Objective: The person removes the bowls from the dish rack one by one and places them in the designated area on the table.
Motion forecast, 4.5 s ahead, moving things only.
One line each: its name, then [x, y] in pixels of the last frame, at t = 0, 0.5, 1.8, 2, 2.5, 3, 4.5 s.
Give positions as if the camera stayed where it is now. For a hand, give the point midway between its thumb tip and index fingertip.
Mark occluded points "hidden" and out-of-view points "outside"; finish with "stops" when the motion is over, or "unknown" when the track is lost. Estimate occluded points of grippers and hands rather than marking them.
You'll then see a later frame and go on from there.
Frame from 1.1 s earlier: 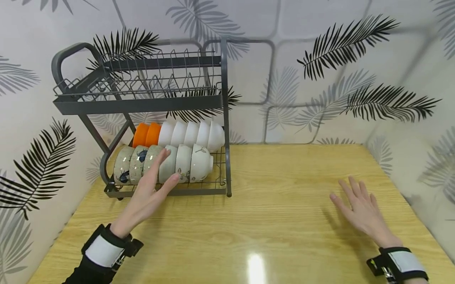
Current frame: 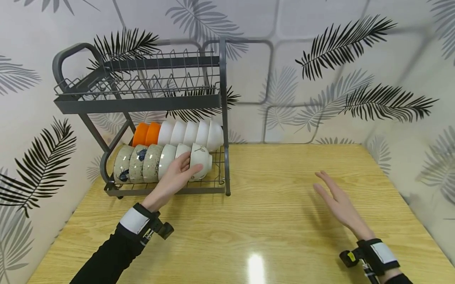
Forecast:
white bowl with branch pattern: [201, 162] [202, 162] [211, 165] [216, 170] [236, 192] [247, 203] [291, 188]
left hand: [201, 156] [204, 159] [208, 171] [214, 177] [235, 202] [244, 215] [239, 206]
right hand: [310, 175] [303, 175] [293, 174] [288, 176] [270, 188] [257, 212] [290, 201]

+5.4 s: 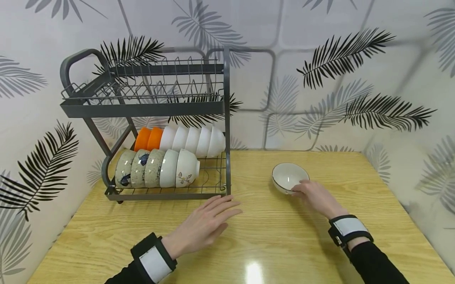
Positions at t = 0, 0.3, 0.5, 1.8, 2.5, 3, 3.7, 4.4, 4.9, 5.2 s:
white bowl with flower pattern: [187, 168] [187, 168] [187, 168] [187, 168] [187, 168] [189, 168] [188, 167] [192, 166] [197, 169] [206, 177]
left hand: [235, 211] [232, 206] [229, 203] [204, 177] [195, 169] [192, 164] [191, 163] [187, 161] [193, 166] [203, 175]

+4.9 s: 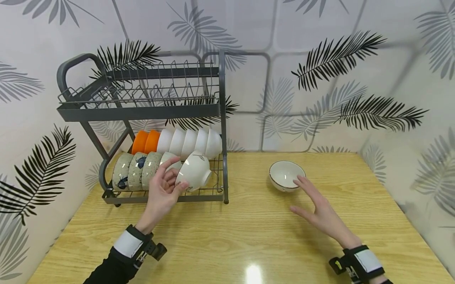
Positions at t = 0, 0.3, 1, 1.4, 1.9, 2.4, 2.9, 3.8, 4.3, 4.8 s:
white bowl with flower pattern: [193, 171] [202, 179] [227, 199] [238, 209] [243, 212] [246, 213] [248, 213] [259, 203] [272, 188] [290, 171]
left hand: [190, 168] [200, 177] [226, 208] [235, 220] [238, 224] [239, 225] [240, 225] [243, 214] [238, 211] [237, 211]
right hand: [288, 190] [286, 188] [274, 193] [262, 204] [255, 214] [255, 226] [256, 229] [265, 217] [274, 202] [287, 183]

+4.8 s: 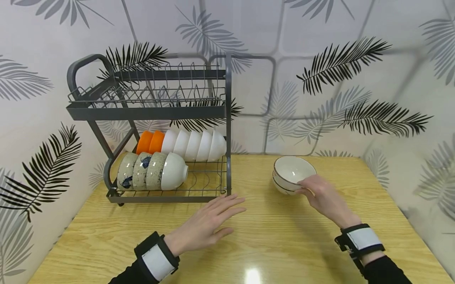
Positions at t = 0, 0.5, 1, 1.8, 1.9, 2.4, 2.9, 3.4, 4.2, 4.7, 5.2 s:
left hand: [240, 213] [239, 213] [239, 214] [235, 210] [234, 209] [225, 197] [212, 184] [201, 175] [186, 169] [182, 168] [178, 164]
right hand: [291, 186] [292, 181] [287, 185] [287, 184] [287, 184] [289, 188] [287, 192] [285, 197] [284, 199] [285, 202] [286, 204]

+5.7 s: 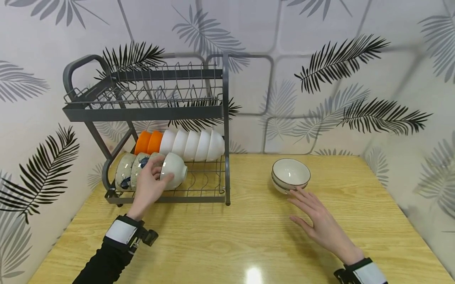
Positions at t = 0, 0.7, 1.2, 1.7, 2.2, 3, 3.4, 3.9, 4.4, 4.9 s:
pale bowl with dark rim: [173, 171] [179, 171] [183, 174] [190, 176] [195, 179] [215, 191] [227, 201] [237, 209] [243, 215] [247, 218]
left hand: [174, 163] [183, 169] [185, 174] [193, 182] [202, 192] [219, 208] [226, 217] [233, 224] [240, 229] [241, 233]
right hand: [285, 204] [289, 205] [290, 203] [291, 198] [289, 195] [274, 200] [265, 209] [255, 218] [249, 228] [253, 235]

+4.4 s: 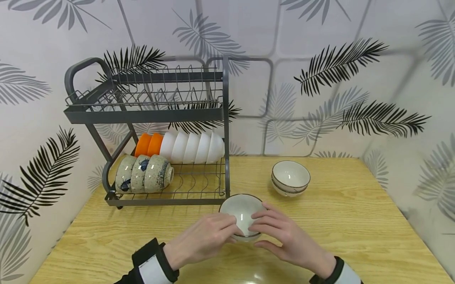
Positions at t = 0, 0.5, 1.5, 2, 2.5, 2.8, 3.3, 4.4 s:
pale bowl with dark rim: [243, 217] [247, 221] [269, 206] [280, 188] [290, 172] [294, 166] [292, 171] [293, 171]
left hand: [240, 231] [241, 235] [234, 218] [231, 221] [231, 222] unknown
right hand: [250, 230] [253, 237] [271, 221] [279, 203] [284, 186] [287, 179] stops

